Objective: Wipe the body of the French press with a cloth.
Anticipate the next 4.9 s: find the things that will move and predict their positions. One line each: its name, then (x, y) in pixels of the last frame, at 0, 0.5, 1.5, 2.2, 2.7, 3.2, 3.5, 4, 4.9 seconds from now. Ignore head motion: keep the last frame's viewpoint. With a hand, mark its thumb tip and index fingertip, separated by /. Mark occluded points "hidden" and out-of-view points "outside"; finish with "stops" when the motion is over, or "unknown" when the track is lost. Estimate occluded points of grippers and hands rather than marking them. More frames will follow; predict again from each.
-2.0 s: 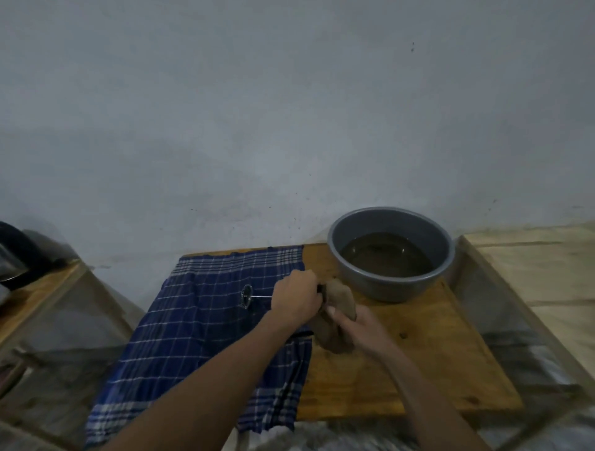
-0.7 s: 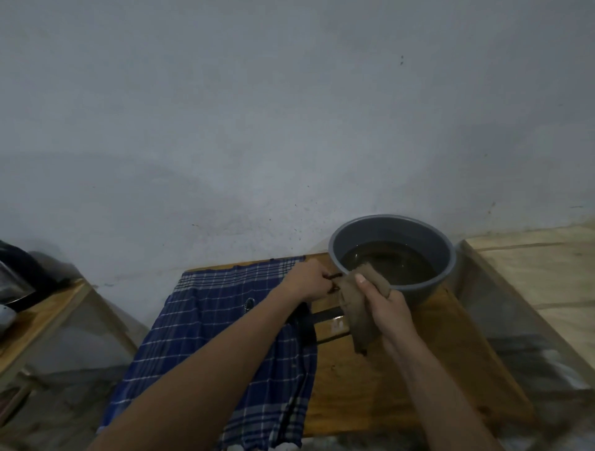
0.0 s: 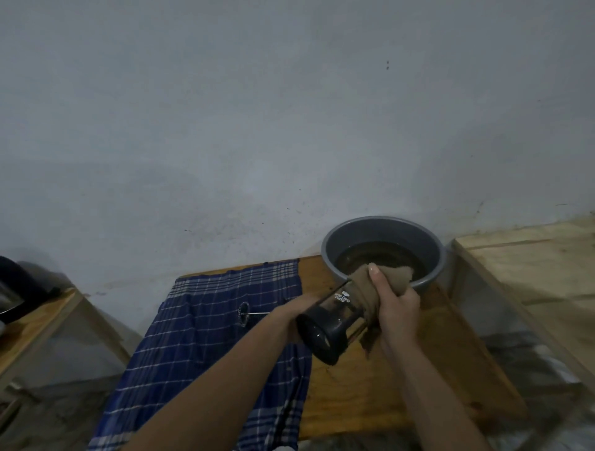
glass French press body with black frame: (340, 316) (330, 294) (347, 289) (360, 297) (325, 274) (308, 257) (303, 259) (311, 277) (322, 279)
brown wiping cloth: (374, 292) (350, 291) (390, 250) (374, 235) (356, 275) (324, 275) (323, 277) (318, 245) (345, 242)
left hand: (334, 313)/(337, 317) (308, 284)/(321, 293) (345, 291)/(351, 293) (363, 256)/(372, 279) (314, 244)/(342, 268) (297, 236)/(327, 253) (293, 239)/(322, 253) (310, 245)/(333, 260) (314, 252)/(351, 272)
right hand: (372, 267)/(372, 272) (332, 296)/(337, 277) (392, 227)/(380, 234) (364, 225)/(364, 226) (345, 272)/(336, 274) (337, 290)/(326, 265) (335, 293)/(315, 274) (308, 259)/(299, 252) (337, 212)/(331, 236)

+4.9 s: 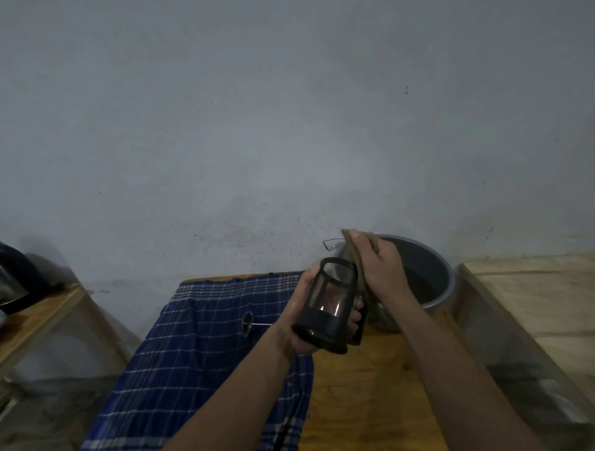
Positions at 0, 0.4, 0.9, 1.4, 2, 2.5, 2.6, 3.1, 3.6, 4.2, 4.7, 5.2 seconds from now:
glass French press body with black frame: (333, 296) (336, 298) (347, 302) (337, 296) (333, 287) (320, 284) (309, 277) (291, 276) (293, 284) (304, 296) (333, 309) (326, 321)
brown wiping cloth: (359, 260) (358, 249) (376, 282) (347, 243) (390, 252) (362, 280) (383, 277) (328, 283) (365, 286) (339, 288) (356, 265) (367, 292)
left hand: (327, 267)/(363, 290) (351, 280)/(355, 286) (357, 284)/(363, 291) (344, 269)/(351, 277) (344, 267)/(330, 268) (326, 263)/(307, 267) (312, 258)/(293, 262) (290, 248)/(304, 266) (286, 259)/(293, 276) (302, 268)/(318, 285) (335, 286)/(350, 297) (335, 306)/(338, 305)
right hand: (352, 230)/(345, 253) (347, 233)/(347, 252) (361, 237)/(352, 243) (348, 251)/(340, 242) (391, 244)/(382, 240) (372, 274)/(363, 262) (392, 267)/(387, 259) (316, 304)/(308, 294) (364, 277)/(355, 276) (335, 281)/(323, 278) (361, 260)/(343, 262) (374, 272)/(359, 283)

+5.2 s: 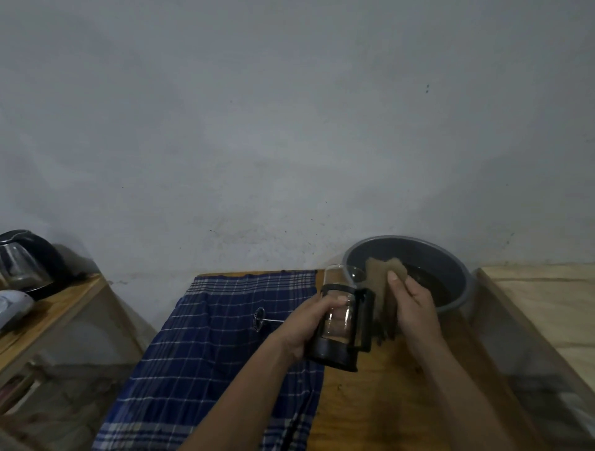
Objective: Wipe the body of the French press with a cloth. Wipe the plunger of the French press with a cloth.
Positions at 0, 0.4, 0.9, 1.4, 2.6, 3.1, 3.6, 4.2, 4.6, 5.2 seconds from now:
glass French press body with black frame: (339, 319) (349, 314) (351, 313) (344, 310) (336, 315) (344, 330) (319, 311) (307, 325) (298, 308) (290, 261)
brown wiping cloth: (382, 292) (369, 296) (381, 273) (389, 302) (370, 285) (380, 303) (354, 342) (390, 380) (398, 385) (398, 385)
left hand: (349, 304)/(352, 304) (367, 321)/(356, 292) (368, 331)/(359, 281) (359, 323)/(351, 286) (360, 319)/(352, 281) (354, 322)/(365, 317) (324, 291)/(336, 296) (313, 306)/(301, 306) (307, 292)/(294, 289) (293, 266)/(287, 252)
right hand: (389, 272)/(374, 282) (371, 265)/(362, 286) (384, 260)/(369, 262) (388, 290)/(383, 299) (361, 282)/(357, 280) (384, 258)/(363, 278) (349, 318)/(336, 316) (384, 367)/(388, 378) (319, 298)/(321, 290) (303, 260)/(300, 258)

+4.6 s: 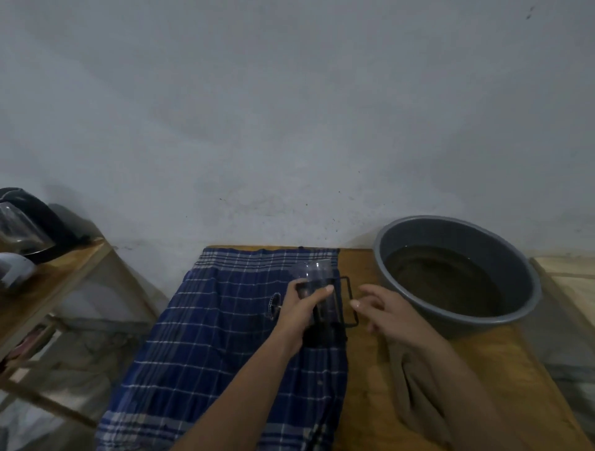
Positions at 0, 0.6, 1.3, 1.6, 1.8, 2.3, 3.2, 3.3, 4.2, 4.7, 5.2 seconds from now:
glass French press body with black frame: (322, 303) (309, 239) stops
metal plunger with black lid: (278, 307) (278, 307) (278, 307) (300, 309) (297, 311) (318, 369) (319, 307) (315, 308) (307, 290) (278, 309) (267, 326)
brown wiping cloth: (415, 391) (415, 391) (415, 391) (415, 391) (415, 391) (401, 369) (340, 282) (337, 282) (369, 266) (331, 270) (321, 282)
left hand: (335, 290)/(318, 281) (314, 246)/(306, 229) (299, 259)/(295, 265) (302, 298)/(302, 309) (299, 312)/(306, 318) (329, 362)/(338, 370) (324, 306)/(329, 319) (316, 309)/(319, 321) (317, 284)/(322, 302) (295, 283)/(298, 295) (291, 308)/(285, 317)
right hand: (351, 301)/(352, 287) (326, 240)/(322, 238) (306, 286)/(315, 278) (299, 311)/(308, 300) (300, 316)/(311, 303) (403, 385)/(410, 360) (323, 272)/(325, 276) (318, 267)/(321, 274) (349, 242)/(342, 242) (300, 257)/(305, 240) (293, 266)/(297, 266)

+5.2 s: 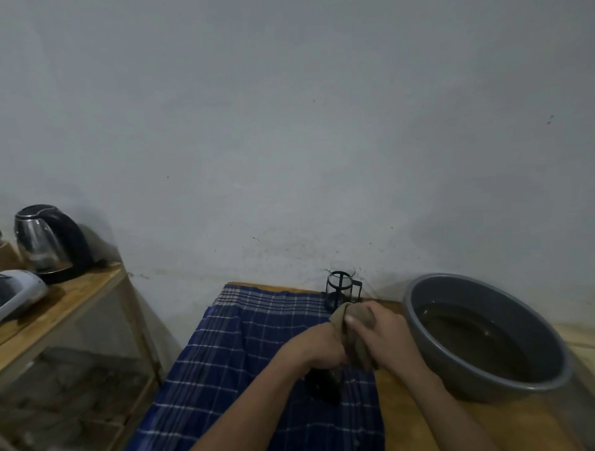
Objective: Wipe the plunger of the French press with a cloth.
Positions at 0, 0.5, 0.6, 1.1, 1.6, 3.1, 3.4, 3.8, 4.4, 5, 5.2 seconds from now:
metal plunger with black lid: (328, 372) (345, 371) (343, 371) (346, 380) (347, 367) (363, 318) (358, 309) (354, 309) (369, 302) (371, 298) (363, 310)
brown wiping cloth: (353, 330) (357, 332) (357, 333) (360, 338) (357, 325) (356, 304) (352, 297) (350, 305) (349, 319) (352, 323) (358, 310)
left hand: (347, 355)/(345, 364) (366, 363)/(365, 363) (366, 362)/(362, 363) (366, 367)/(366, 374) (354, 351)/(358, 360) (347, 315)/(359, 320) (338, 301)/(349, 307) (331, 303)/(354, 313) (349, 300)/(375, 315) (348, 295)/(377, 318) (348, 304)/(375, 322)
right hand: (350, 312)/(354, 313) (363, 325)/(357, 314) (363, 325)/(357, 314) (366, 330)/(366, 320) (362, 324)/(368, 306) (355, 298)/(358, 293) (351, 294)/(352, 292) (350, 309)/(348, 299) (349, 306)/(348, 312) (353, 307)/(351, 313) (369, 292)/(358, 298)

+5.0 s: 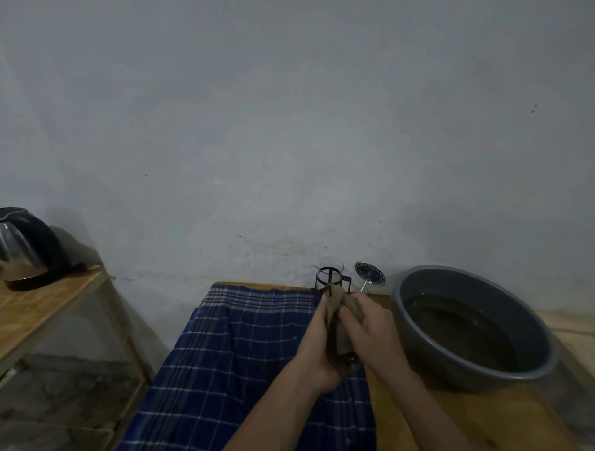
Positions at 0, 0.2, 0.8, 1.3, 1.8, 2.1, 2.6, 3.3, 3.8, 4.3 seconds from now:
metal plunger with black lid: (358, 296) (350, 308) (352, 296) (349, 291) (337, 292) (340, 318) (357, 337) (417, 373) (421, 396) (394, 385)
brown wiping cloth: (341, 319) (347, 306) (340, 313) (338, 319) (336, 316) (359, 305) (373, 330) (434, 336) (485, 371) (472, 441)
left hand: (334, 294)/(364, 315) (334, 303)/(362, 320) (333, 298)/(364, 321) (336, 295)/(370, 323) (322, 291)/(366, 319) (328, 299)/(363, 326) (352, 321)/(361, 335) (407, 328)/(432, 342) (413, 361)/(419, 377) (387, 345)/(397, 352)
right hand: (340, 306)/(337, 312) (356, 290)/(344, 296) (345, 289)/(337, 304) (341, 300)/(341, 314) (335, 311)/(328, 306) (366, 292)/(352, 295) (382, 315)/(371, 328) (429, 330)/(423, 327) (481, 371)/(475, 362) (448, 387)/(445, 370)

